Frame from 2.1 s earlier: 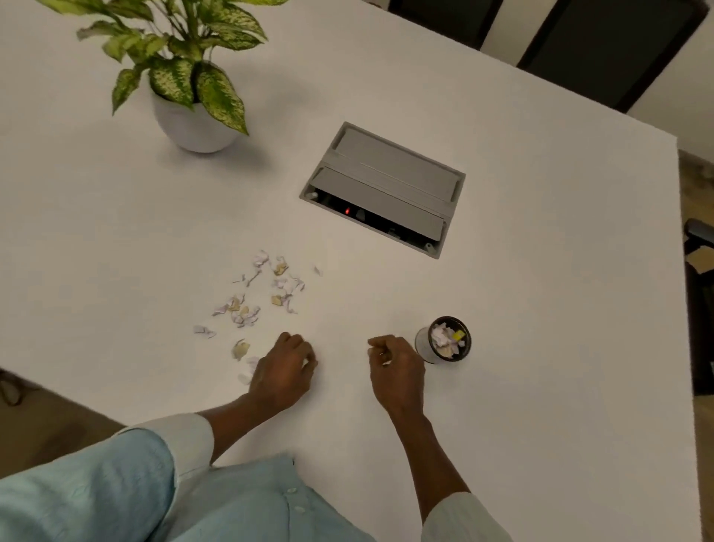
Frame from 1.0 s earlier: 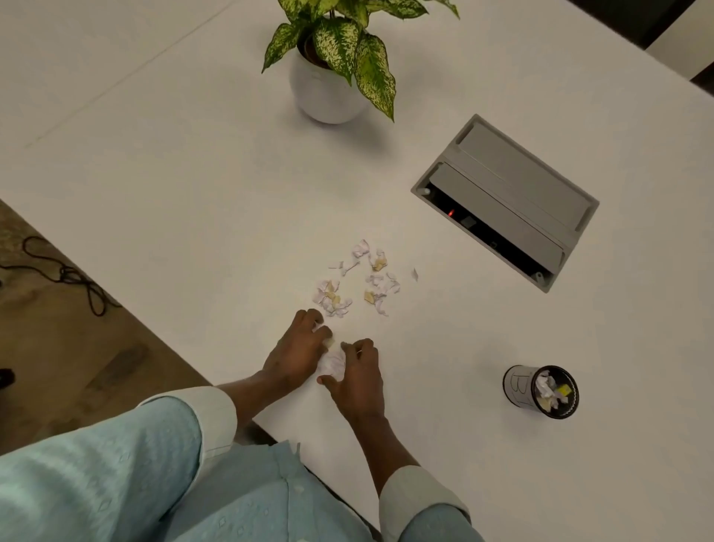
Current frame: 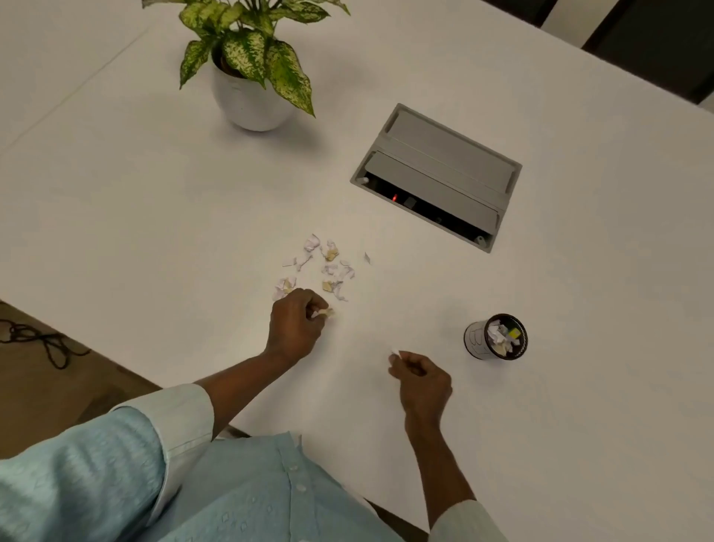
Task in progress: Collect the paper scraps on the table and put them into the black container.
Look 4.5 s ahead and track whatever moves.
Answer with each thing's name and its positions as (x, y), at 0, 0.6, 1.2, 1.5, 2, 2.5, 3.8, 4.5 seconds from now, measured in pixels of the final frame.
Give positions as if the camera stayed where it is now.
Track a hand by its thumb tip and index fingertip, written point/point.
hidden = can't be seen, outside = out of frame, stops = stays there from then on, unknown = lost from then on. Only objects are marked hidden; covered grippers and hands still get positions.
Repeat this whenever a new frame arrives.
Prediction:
yellowish crumpled paper scrap: (321, 312) (479, 329) hidden hidden hidden hidden hidden hidden
white crumpled paper scrap: (396, 354) (514, 343) (526, 337) hidden hidden hidden hidden hidden
bunch of white and yellow paper scraps: (286, 288) (286, 288) (286, 288) (286, 288) (286, 288) (286, 288) (298, 293) (321, 309)
bunch of white and tan paper scraps: (334, 279) (334, 279) (334, 279) (334, 279) (334, 279) (334, 279) (334, 279) (336, 305)
left hand: (321, 321)/(323, 312) (480, 335)/(483, 329) (508, 339)/(514, 329) (459, 336)/(468, 316) (403, 394)/(424, 322) (401, 394)/(424, 319) (306, 318)/(288, 280) (312, 309)/(315, 308)
right hand: (392, 359)/(399, 357) (508, 345)/(515, 345) (541, 347)/(532, 338) (525, 355)/(525, 341) (487, 349)/(498, 329) (495, 339)/(506, 328) (343, 303)/(331, 267) (359, 324)/(350, 315)

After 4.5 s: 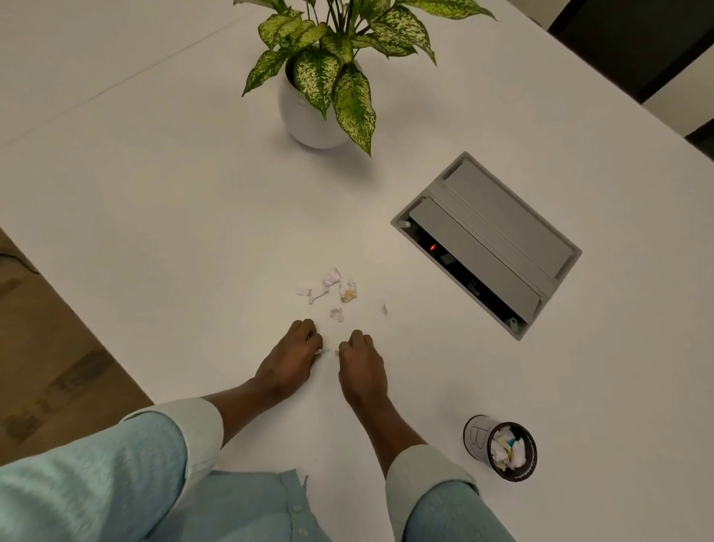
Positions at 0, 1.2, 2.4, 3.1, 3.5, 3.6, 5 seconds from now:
bunch of white and yellow paper scraps: (321, 351) (521, 445) hidden hidden hidden hidden hidden
bunch of white and tan paper scraps: (338, 352) (522, 467) hidden hidden hidden hidden hidden
left hand: (311, 351)/(314, 351) (515, 446)/(516, 442) (384, 458)/(417, 398) (383, 436)/(410, 393) (353, 425)/(356, 408) (337, 407)/(336, 404) (294, 316)/(310, 315)
right hand: (355, 382)/(347, 372) (518, 468)/(522, 469) (483, 465)/(518, 445) (505, 461)/(509, 447) (467, 435)/(466, 439) (432, 418)/(431, 422) (366, 352)/(359, 346)

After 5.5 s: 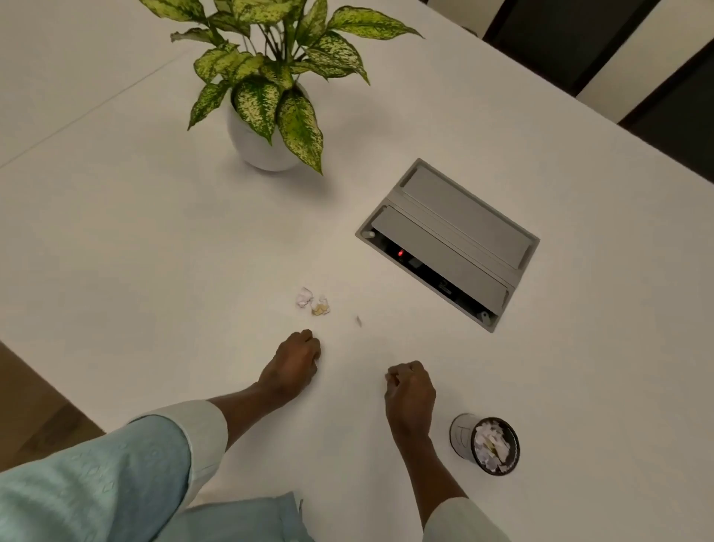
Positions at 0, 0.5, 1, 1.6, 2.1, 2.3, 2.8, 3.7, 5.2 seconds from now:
thin twisted paper scrap: hidden (469, 421) (493, 438) hidden hidden hidden hidden hidden hidden
small white paper scrap: hidden (494, 442) (512, 461) hidden hidden hidden hidden hidden hidden
white crumpled paper scrap: (303, 298) (303, 298) (303, 298) (303, 298) (306, 297) (317, 298) (328, 327) (352, 394) hidden
tan and white crumpled paper scrap: (320, 306) (320, 306) (320, 306) (320, 306) (320, 306) (321, 309) (314, 314) (411, 425) hidden
left hand: (304, 360)/(311, 361) (460, 420)/(471, 420) (480, 446)/(499, 445) (315, 346)/(326, 341) (309, 330)/(304, 295) (302, 321)/(313, 284) (286, 323)/(295, 318) (354, 404)/(360, 400) (319, 433)/(311, 382)
right hand: (392, 383)/(390, 379) (490, 448)/(491, 442) (520, 476)/(522, 457) (408, 386)/(407, 374) (359, 350)/(372, 321) (338, 331)/(354, 300) (311, 316)/(319, 302) (400, 422)/(402, 415) (417, 412)/(414, 403)

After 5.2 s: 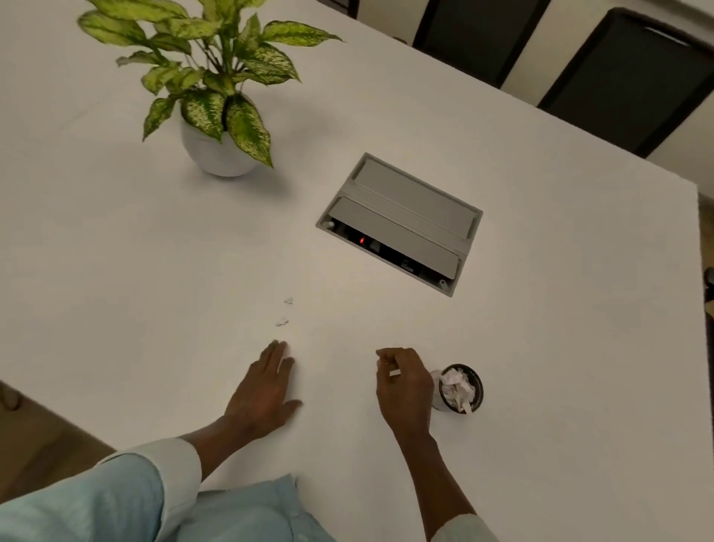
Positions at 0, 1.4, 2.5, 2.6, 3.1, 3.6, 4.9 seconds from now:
left hand: (302, 404)/(289, 360) (280, 424)/(250, 346) (281, 426)/(251, 347) (282, 426)/(251, 346) (300, 434)/(268, 353) (342, 469)/(356, 376) (345, 465)/(361, 375)
right hand: (385, 364)/(381, 355) (299, 308)/(290, 309) (301, 350)/(299, 352) (304, 358)/(303, 360) (372, 403)/(371, 401) (471, 395)/(471, 395) (395, 461)/(394, 442)

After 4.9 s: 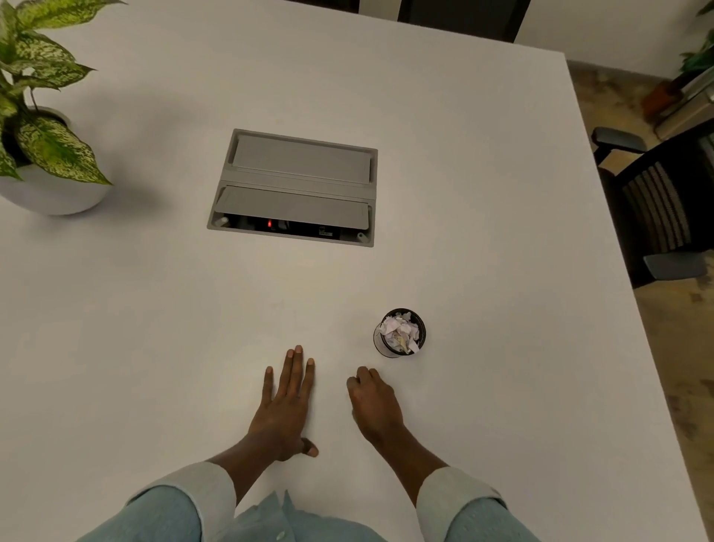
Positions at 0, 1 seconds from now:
right hand: (369, 423)/(360, 408) (402, 350)/(399, 324)

